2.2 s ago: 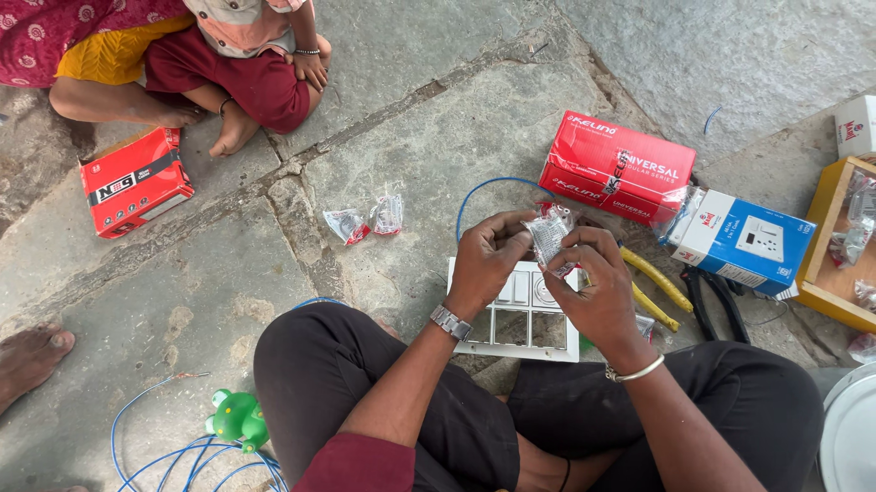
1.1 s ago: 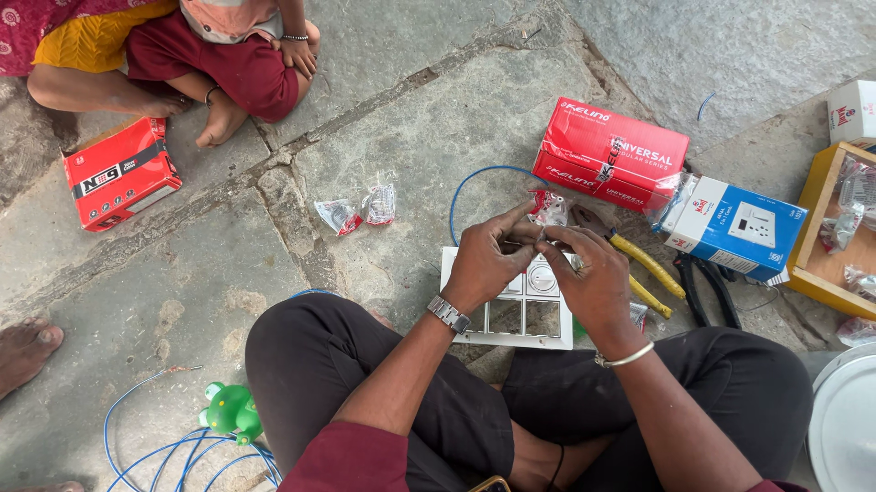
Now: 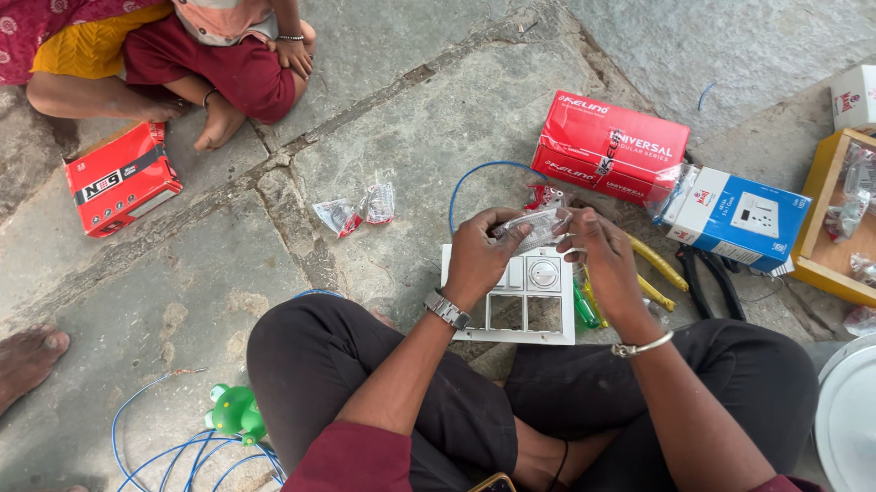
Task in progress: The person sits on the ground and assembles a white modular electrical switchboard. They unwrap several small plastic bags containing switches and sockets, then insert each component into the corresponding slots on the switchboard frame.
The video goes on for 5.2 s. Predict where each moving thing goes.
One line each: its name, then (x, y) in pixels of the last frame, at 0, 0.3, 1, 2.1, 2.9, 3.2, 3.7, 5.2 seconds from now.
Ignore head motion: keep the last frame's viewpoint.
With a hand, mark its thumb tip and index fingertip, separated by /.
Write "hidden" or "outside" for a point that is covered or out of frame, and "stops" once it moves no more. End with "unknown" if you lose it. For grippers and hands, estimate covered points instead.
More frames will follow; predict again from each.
clear plastic switch bag: (534, 228) (534, 235) (525, 213) (516, 230) (421, 214) stops
white switch module: (528, 231) (526, 238) (517, 214) (520, 234) (548, 227) (552, 228) (546, 248) (545, 320)
left hand: (528, 229)/(522, 218) (540, 236)/(529, 219) (507, 220)/(513, 210) (493, 221)/(497, 208) (546, 247)/(539, 224) (546, 250)/(537, 228) (541, 263)/(532, 244) (503, 360)/(536, 257)
right hand: (585, 215)/(558, 214) (557, 226)/(553, 223) (570, 230)/(570, 218) (539, 238)/(525, 226) (556, 239)/(556, 207) (561, 240)/(558, 210) (550, 258)/(552, 234) (541, 308)/(547, 302)

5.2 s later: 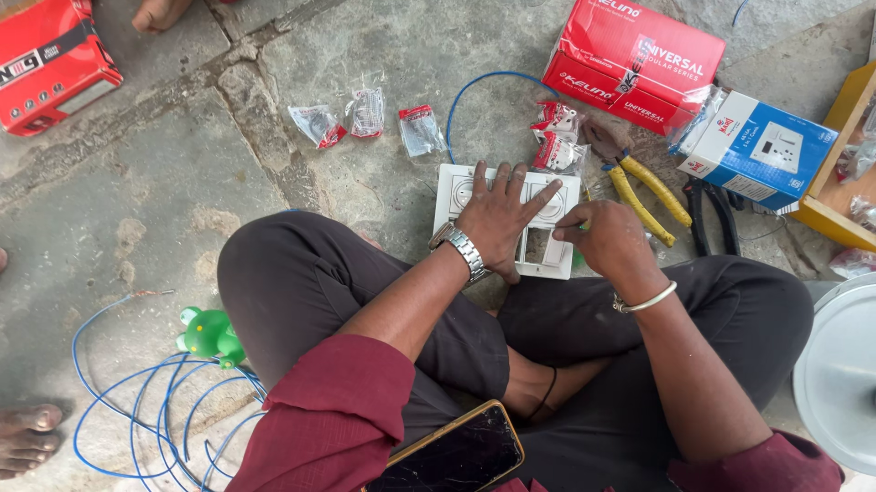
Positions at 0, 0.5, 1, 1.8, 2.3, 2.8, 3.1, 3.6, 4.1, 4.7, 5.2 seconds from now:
white modular switchboard frame: (505, 221) (504, 222) (514, 198) (516, 182) (510, 183) (512, 181) (504, 180) stops
white switch module: (558, 247) (556, 250) (566, 224) (562, 211) (543, 226) stops
left hand: (509, 287)/(558, 178) (507, 286)/(556, 182) (527, 266)/(562, 149) (530, 254)/(568, 135) (519, 252)/(562, 145) (547, 251)/(555, 134) (548, 239)/(548, 130) (536, 229)/(531, 132) (529, 227)/(528, 134) stops
right hand: (556, 235)/(562, 229) (551, 239)/(581, 232) (567, 211)/(574, 196) (551, 211)/(576, 160) (766, 144)/(771, 100) (871, 211)/outside outside outside outside outside outside

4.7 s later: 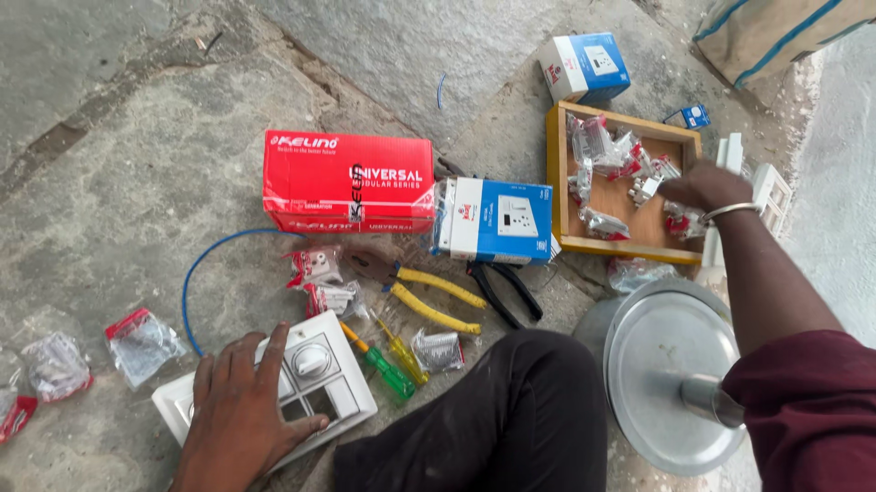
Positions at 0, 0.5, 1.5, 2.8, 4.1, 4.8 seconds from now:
white modular switchboard frame: (266, 394) (269, 388) (274, 440) (256, 486) stops
white switch module: hidden hidden hidden (371, 340) (333, 360) (290, 382)
bunch of bagged switches and sockets: (623, 154) (605, 174) (379, 347) hidden hidden hidden
left hand: (323, 424)/(281, 318) (324, 421)/(282, 311) (294, 392)/(282, 344) (333, 345)/(336, 326) (292, 349)/(302, 344) (241, 340)/(264, 342)
right hand: (663, 192)/(692, 182) (633, 197)/(632, 164) (429, 311)/(407, 264) (363, 382)/(353, 322) (360, 401)/(369, 417) (325, 461)/(339, 477)

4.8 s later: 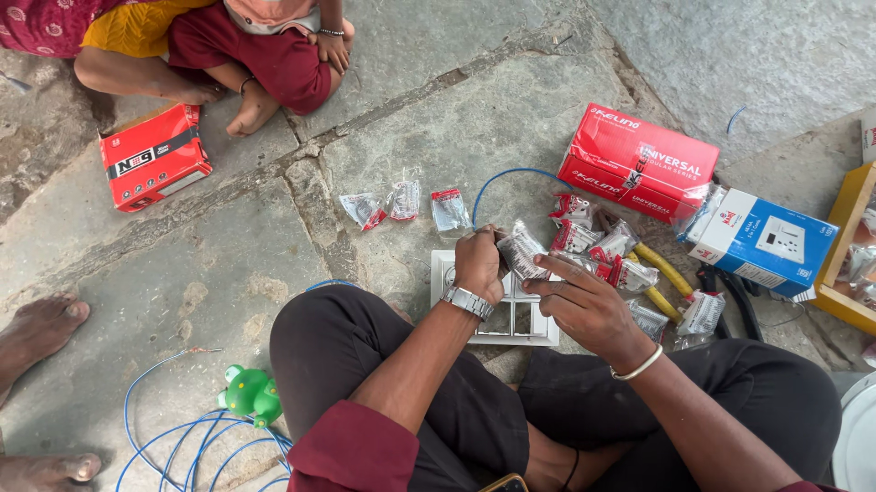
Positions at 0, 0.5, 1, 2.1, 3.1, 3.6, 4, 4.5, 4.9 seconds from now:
clear plastic switch bag: (523, 251) (548, 251) (529, 237) (572, 250) (497, 187) stops
white switch module: (526, 254) (549, 253) (531, 240) (537, 254) (566, 252) (566, 262) (515, 311) stops
left hand: (491, 226)/(504, 233) (533, 233)/(529, 230) (493, 212)/(499, 217) (516, 210)/(546, 233) (541, 257)/(571, 226) (497, 263)/(474, 225) (513, 263)/(505, 245) stops
right hand: (545, 299)/(554, 310) (577, 280)/(588, 298) (571, 268)/(581, 248) (599, 252)/(601, 232) (585, 249)/(575, 246) (584, 254)/(573, 251) (520, 308)/(521, 296) (506, 309)/(508, 299) (513, 298)/(512, 291)

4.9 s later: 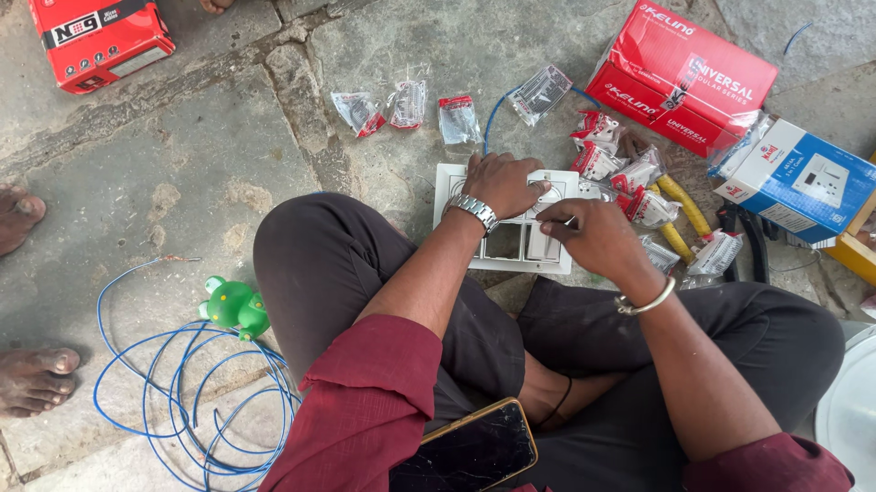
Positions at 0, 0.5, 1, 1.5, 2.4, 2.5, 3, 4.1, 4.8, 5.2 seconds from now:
left hand: (547, 189)/(538, 169) (547, 188)/(539, 168) (549, 188)/(538, 168) (545, 188)/(534, 169) (552, 187)/(532, 173) (552, 185)/(532, 173) (551, 178)/(530, 163) (547, 173)/(525, 161) (606, 173)/(590, 134) (607, 164)/(610, 145)
right hand: (544, 227)/(543, 219) (540, 231)/(540, 222) (530, 231)/(545, 226) (530, 232)/(584, 196) (527, 225)/(584, 186) (527, 224)/(584, 189) (536, 238)/(570, 201) (550, 227)/(569, 197) (628, 177)/(648, 140) (639, 176)/(652, 138)

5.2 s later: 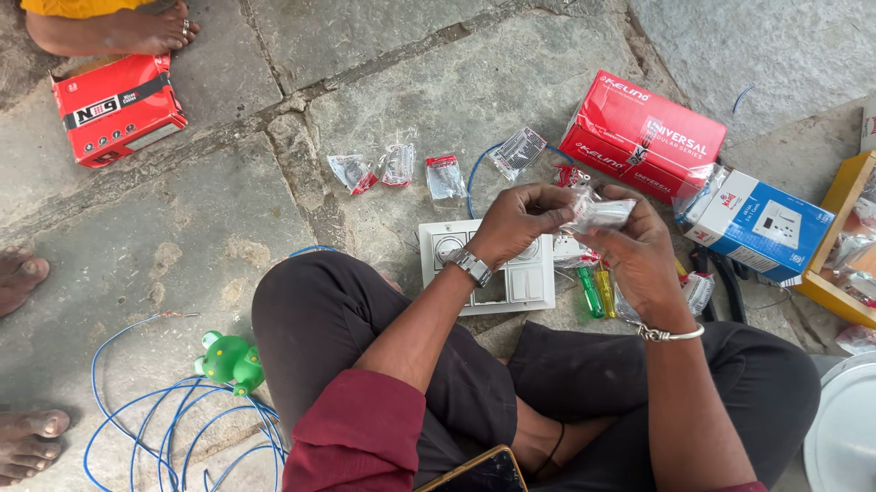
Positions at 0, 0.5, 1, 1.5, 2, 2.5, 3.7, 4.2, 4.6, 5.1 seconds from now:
white modular switchboard frame: (487, 267) (487, 267) (487, 267) (487, 267) (487, 267) (487, 267) (487, 267) (491, 270) (507, 267) (535, 336)
clear plastic switch bag: (597, 212) (568, 230) (571, 211) (587, 206) (591, 200) (554, 200) (508, 180) (403, 143) stops
white switch module: (609, 212) (564, 237) (558, 212) (568, 205) (572, 204) (545, 213) (554, 202) (543, 198) (583, 163) (590, 334)
left hand: (568, 216)/(571, 198) (561, 212)/(564, 213) (574, 232)/(560, 214) (561, 215)/(562, 205) (565, 205)/(559, 191) (544, 183)/(530, 162) (514, 172)/(494, 162) (513, 239)/(479, 210) (524, 229)/(494, 226) (573, 292)/(542, 275)
right hand: (597, 225)/(604, 192) (583, 233)/(585, 207) (600, 220)/(602, 211) (635, 217)/(640, 206) (600, 207)/(571, 201) (586, 214)/(555, 201) (583, 214)/(580, 207) (535, 202)/(547, 178) (577, 171)/(581, 159) (599, 361)/(572, 307)

